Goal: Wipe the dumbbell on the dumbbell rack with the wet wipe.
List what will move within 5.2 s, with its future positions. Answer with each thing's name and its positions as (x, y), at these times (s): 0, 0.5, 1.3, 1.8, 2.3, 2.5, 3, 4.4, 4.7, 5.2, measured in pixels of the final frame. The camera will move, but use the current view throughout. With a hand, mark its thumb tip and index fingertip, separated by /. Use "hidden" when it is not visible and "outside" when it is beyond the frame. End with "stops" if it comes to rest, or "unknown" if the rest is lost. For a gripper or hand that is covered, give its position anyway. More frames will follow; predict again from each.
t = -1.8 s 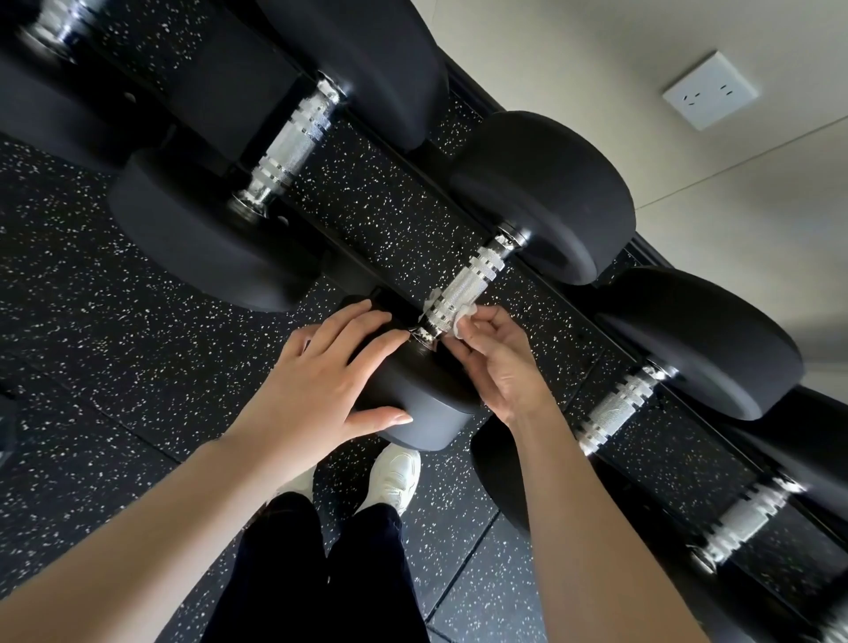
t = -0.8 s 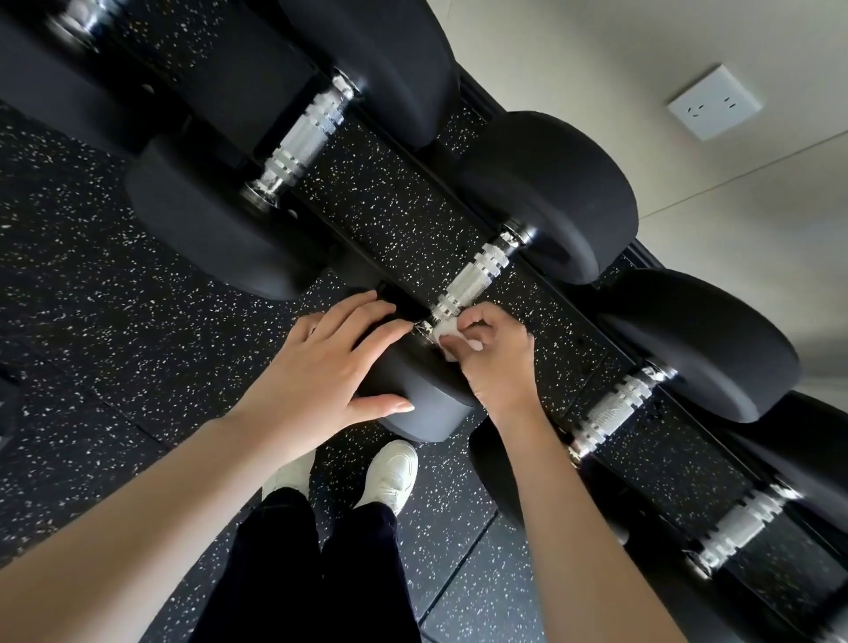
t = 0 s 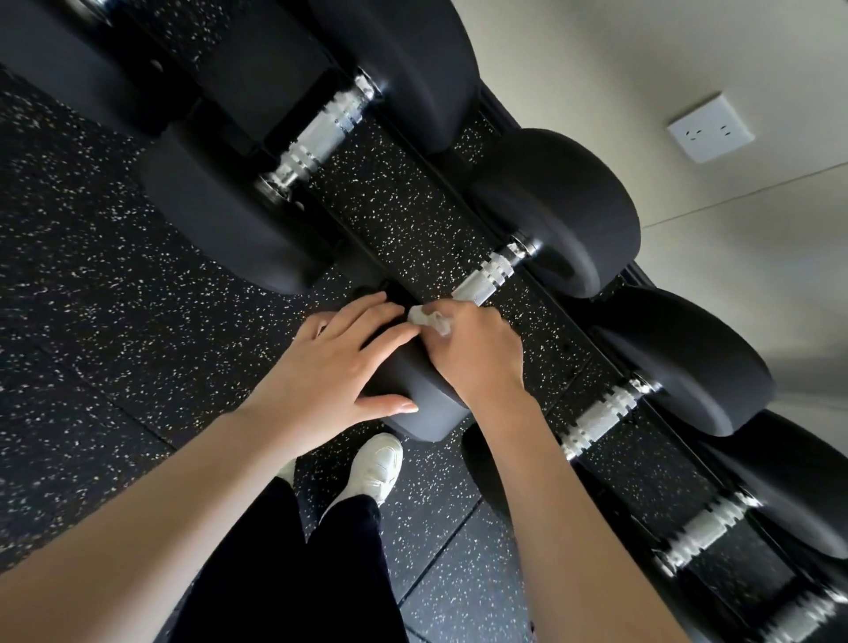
white wet wipe: (429, 320) (444, 286) (489, 246) (506, 248) (451, 316) (449, 321) (461, 322) (477, 185) (373, 109) (353, 97)
left hand: (413, 397)/(408, 329) (412, 397)/(406, 330) (414, 394)/(408, 329) (414, 395)/(408, 329) (415, 396)/(407, 329) (414, 397)/(406, 331) (416, 398)/(407, 329) (368, 356)/(346, 274) (264, 286)/(248, 203) (230, 225)/(231, 163)
right hand: (421, 317)/(419, 300) (444, 283)/(447, 284) (491, 243)/(490, 238) (511, 243)/(508, 238) (450, 312)/(453, 302) (448, 320)/(451, 307) (457, 321)/(463, 311) (477, 182)/(480, 159) (361, 97)/(370, 82) (358, 102)/(364, 87)

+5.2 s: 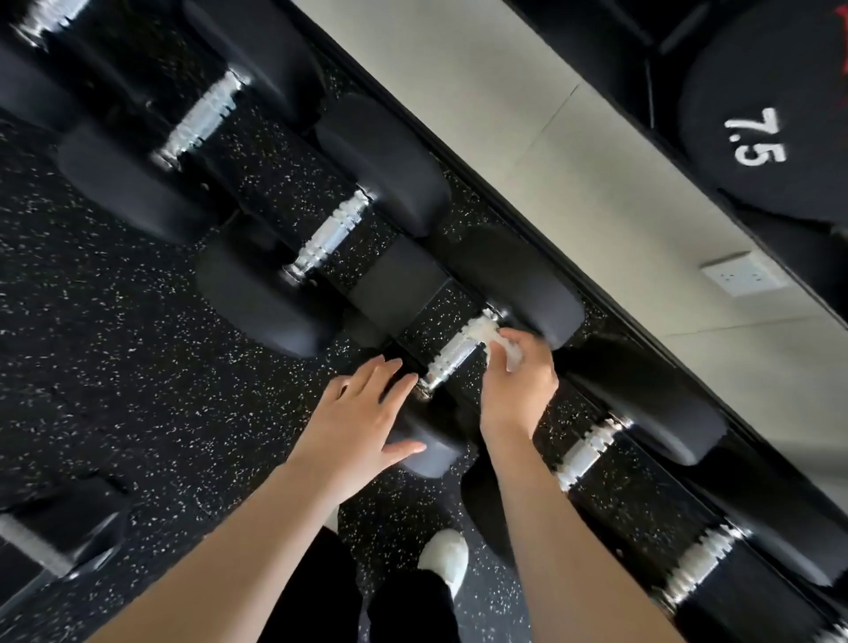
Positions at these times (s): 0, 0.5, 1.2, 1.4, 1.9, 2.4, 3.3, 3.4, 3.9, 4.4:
white wet wipe: (494, 338) (496, 324) (431, 383) (435, 393) (462, 368) (491, 328) (471, 356) (457, 373) (445, 394) (439, 378)
right hand: (499, 343)/(502, 330) (492, 326)/(504, 321) (426, 384)/(429, 378) (436, 396)/(435, 392) (460, 366)/(467, 360) (488, 331)/(496, 325) (466, 356)/(474, 349) (449, 377)/(459, 365) (430, 399)/(446, 385) (428, 376)/(438, 370)

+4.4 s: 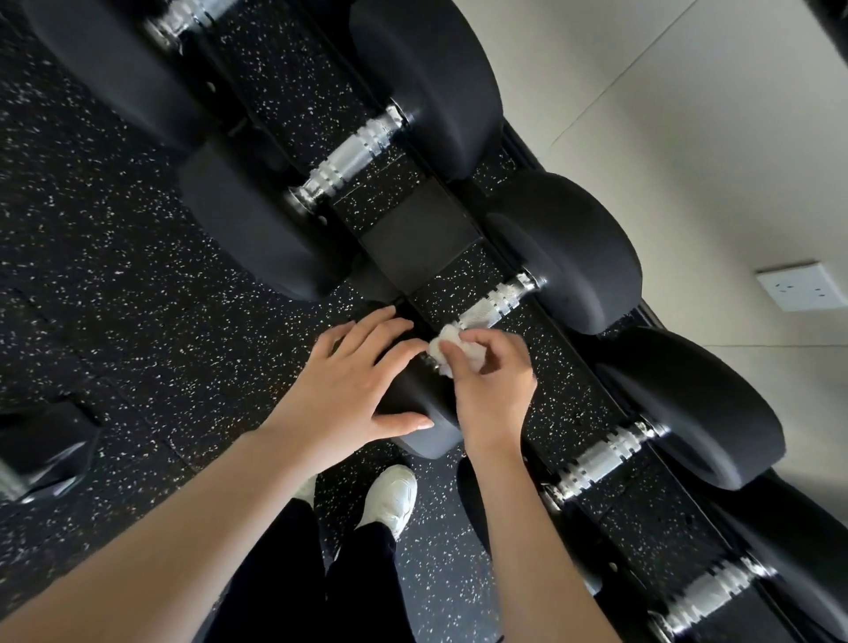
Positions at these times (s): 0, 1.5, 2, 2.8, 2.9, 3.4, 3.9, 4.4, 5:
white wet wipe: (456, 347) (508, 276) (528, 301) (530, 343) (540, 330) (435, 227) (392, 124) (333, 161) (317, 202)
left hand: (426, 413)/(415, 348) (430, 413)/(412, 340) (429, 412)/(413, 339) (434, 414)/(408, 334) (430, 407)/(400, 330) (303, 276)/(275, 207) (258, 200)/(255, 165) stops
right hand: (443, 343)/(456, 338) (508, 264)/(518, 267) (526, 290)/(535, 292) (527, 332)/(534, 329) (537, 320)/(543, 316) (426, 217)/(436, 207) (393, 118)/(396, 114) (328, 155)/(336, 150) (312, 198)/(321, 195)

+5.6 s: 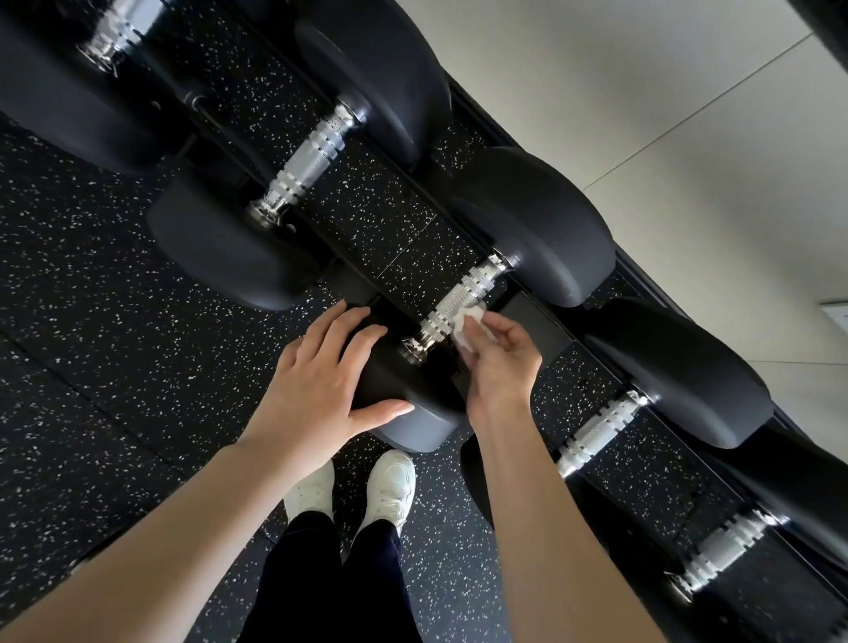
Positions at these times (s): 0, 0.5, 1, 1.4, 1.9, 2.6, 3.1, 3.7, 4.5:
white wet wipe: (469, 325) (495, 280) (488, 285) (469, 304) (440, 347) (438, 338) (419, 333) (466, 271) (487, 321)
right hand: (461, 325)/(478, 317) (486, 281)/(506, 279) (486, 282)/(506, 281) (463, 309)/(480, 299) (426, 355)/(445, 339) (421, 340)/(428, 328) (395, 324)/(405, 320) (449, 263)/(463, 264) (476, 311)/(482, 310)

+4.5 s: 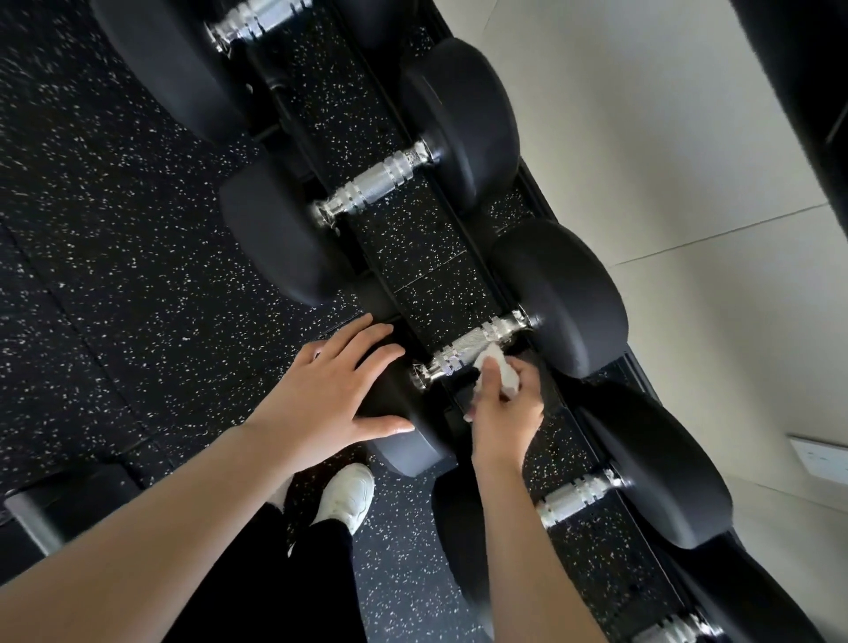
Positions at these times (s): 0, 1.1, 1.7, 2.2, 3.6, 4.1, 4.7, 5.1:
white wet wipe: (497, 369) (517, 370) (431, 209) (418, 163) (409, 158) (358, 201) (349, 226) (350, 222)
left hand: (415, 416)/(400, 351) (415, 422)/(399, 344) (330, 293)/(312, 245) (294, 226)/(298, 193) (285, 230)/(301, 191) stops
right hand: (489, 357)/(496, 358) (516, 362)/(517, 359) (423, 195)/(430, 200) (410, 146)/(418, 156) (406, 147)/(415, 153) (346, 190)/(358, 197) (330, 229)/(345, 226) (333, 224)/(351, 220)

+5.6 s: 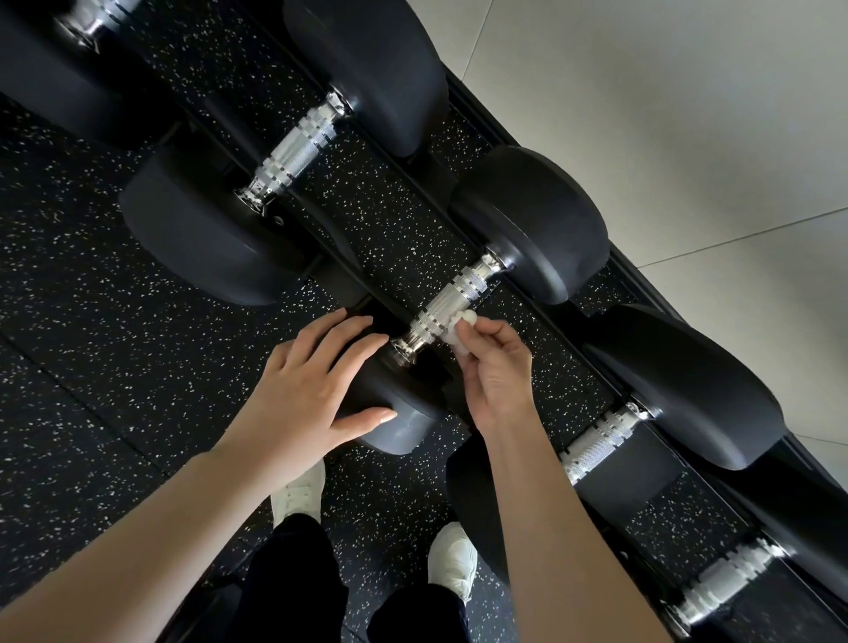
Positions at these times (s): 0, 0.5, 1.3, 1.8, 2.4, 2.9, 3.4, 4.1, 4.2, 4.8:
white wet wipe: (460, 327) (499, 284) (456, 298) (424, 335) (435, 346) (411, 335) (422, 306) (487, 295) (480, 308) (439, 359)
left hand: (390, 406)/(382, 339) (391, 406)/(381, 339) (387, 406)/(380, 336) (389, 405)/(379, 337) (387, 407)/(378, 337) (380, 409)/(357, 320) stops
right hand: (452, 327)/(469, 321) (486, 279)/(512, 285) (450, 316)/(464, 296) (423, 358)/(430, 332) (413, 342)/(420, 331) (385, 326)/(394, 323) (404, 297)/(417, 293) (479, 278)/(490, 279) (470, 292)/(484, 292) (427, 347)/(436, 345)

